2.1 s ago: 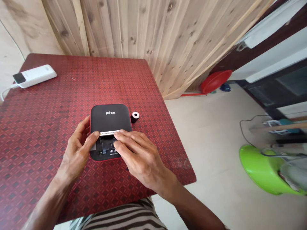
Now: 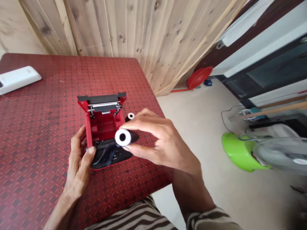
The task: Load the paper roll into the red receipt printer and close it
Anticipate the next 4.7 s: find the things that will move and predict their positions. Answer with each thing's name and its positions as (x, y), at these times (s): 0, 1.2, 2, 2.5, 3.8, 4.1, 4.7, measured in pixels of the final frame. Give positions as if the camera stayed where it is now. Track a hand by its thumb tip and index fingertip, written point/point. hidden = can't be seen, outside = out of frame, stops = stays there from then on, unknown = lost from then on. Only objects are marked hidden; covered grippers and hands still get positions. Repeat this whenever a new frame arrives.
dark paper roll with wide core: (126, 137) (135, 142) stops
dark paper roll with narrow core: (130, 117) (146, 116) (105, 130) (107, 131) stops
left hand: (92, 144)/(87, 125) (93, 143)/(87, 125) (93, 145)/(88, 127) (78, 139)/(84, 125) (100, 136)/(93, 119) (94, 148)/(89, 126) (95, 150)/(92, 128)
right hand: (123, 143)/(119, 134) (141, 124)/(139, 112) (110, 127)/(108, 131) (110, 147)/(98, 146) (120, 150)/(113, 156) (127, 158)/(126, 158) (132, 164)/(135, 167)

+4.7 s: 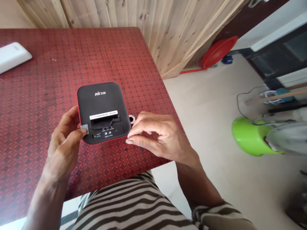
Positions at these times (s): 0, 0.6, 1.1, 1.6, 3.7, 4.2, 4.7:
dark paper roll with wide core: (131, 120) hidden hidden hidden (140, 120) (135, 123) (147, 127)
dark paper roll with narrow core: (102, 110) (102, 110) (100, 110) (109, 108) (124, 98) stops
left hand: (89, 126)/(86, 106) (88, 124)/(85, 107) (84, 118)/(87, 106) (84, 118)/(86, 107) unknown
right hand: (125, 138)/(129, 142) (121, 115)/(119, 117) (100, 103)/(99, 110) (110, 109)/(102, 106) (139, 126)/(137, 115) (137, 126)/(130, 118) (147, 132)/(148, 121)

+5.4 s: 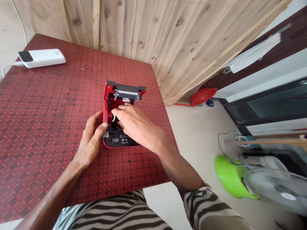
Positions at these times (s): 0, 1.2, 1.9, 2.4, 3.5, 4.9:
dark paper roll with wide core: (118, 119) (126, 117) hidden hidden (117, 115) (144, 137)
right hand: (120, 116)/(113, 119) (131, 131)/(125, 133) (131, 134)/(127, 131) (151, 133)/(149, 126) (118, 114)/(115, 117) (134, 117)/(131, 109)

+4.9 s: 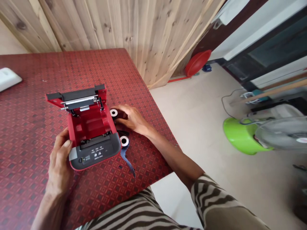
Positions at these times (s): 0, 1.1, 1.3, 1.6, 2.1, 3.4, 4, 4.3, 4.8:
red and black receipt printer: (91, 132) (90, 134) (89, 133) (88, 134) (85, 135) (91, 135) (89, 129) (89, 131) (90, 133)
dark paper roll with narrow core: (115, 114) (91, 127) (92, 127) (94, 127) (94, 127) (94, 127) (94, 127) (94, 127) (91, 127)
left hand: (69, 139)/(76, 128) (71, 140)/(76, 128) (70, 140)/(76, 128) (66, 139)/(75, 128) (48, 87)/(59, 94) (75, 149)/(71, 131) (76, 148)/(72, 130) (75, 147)/(71, 129) (80, 147)/(72, 127)
right hand: (113, 120)/(107, 112) (97, 125)/(90, 126) (96, 124)/(92, 127) (84, 143)/(81, 140) (98, 146)/(97, 152) (131, 131)/(126, 130) (129, 122)/(123, 123) (94, 130)/(91, 130) (90, 125)/(88, 128)

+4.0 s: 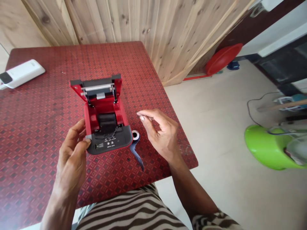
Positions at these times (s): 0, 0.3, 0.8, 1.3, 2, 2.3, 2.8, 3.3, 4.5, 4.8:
red and black receipt printer: (106, 120) (105, 122) (105, 123) (104, 122) (104, 123) (105, 123) (106, 122) (103, 123) (104, 124) (105, 126)
dark paper roll with wide core: (135, 137) (135, 137) (135, 137) (135, 137) (135, 137) (135, 137) (140, 131) (105, 122) (108, 119) (108, 119)
dark paper roll with narrow core: (107, 120) (107, 120) (105, 119) (122, 104) (130, 111) stops
left hand: (92, 136)/(89, 119) (90, 135)/(87, 119) (95, 136)/(87, 117) (94, 135)/(87, 117) (93, 136)/(87, 116) (90, 136)/(87, 117) (89, 136)/(88, 117) (90, 137)/(88, 118) (57, 79)/(75, 83) (80, 94)/(83, 90)
right hand: (143, 117)/(137, 118) (109, 121)/(106, 121) (104, 117)/(102, 119) (122, 111)/(118, 97) (127, 118)/(126, 109) (141, 124)/(140, 120) (137, 135)/(133, 129) (109, 123)/(105, 125) (110, 136)/(105, 142) (112, 138)/(110, 143)

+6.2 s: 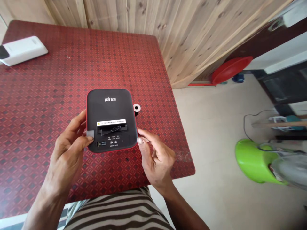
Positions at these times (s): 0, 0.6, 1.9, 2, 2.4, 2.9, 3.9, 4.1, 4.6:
dark paper roll with wide core: (111, 115) (111, 115) (138, 139) (139, 138) (140, 140) (140, 140) hidden hidden hidden
dark paper roll with narrow core: (137, 109) (137, 109) (137, 109) (137, 109) (137, 109) (166, 102) (109, 116) stops
right hand: (141, 139)/(134, 130) (144, 137)/(137, 132) (136, 143)/(133, 135) (135, 144)/(132, 133) (138, 115)/(137, 104) (163, 109)/(152, 88) (115, 119)/(109, 120) (113, 114)/(107, 116) (110, 113)/(107, 117)

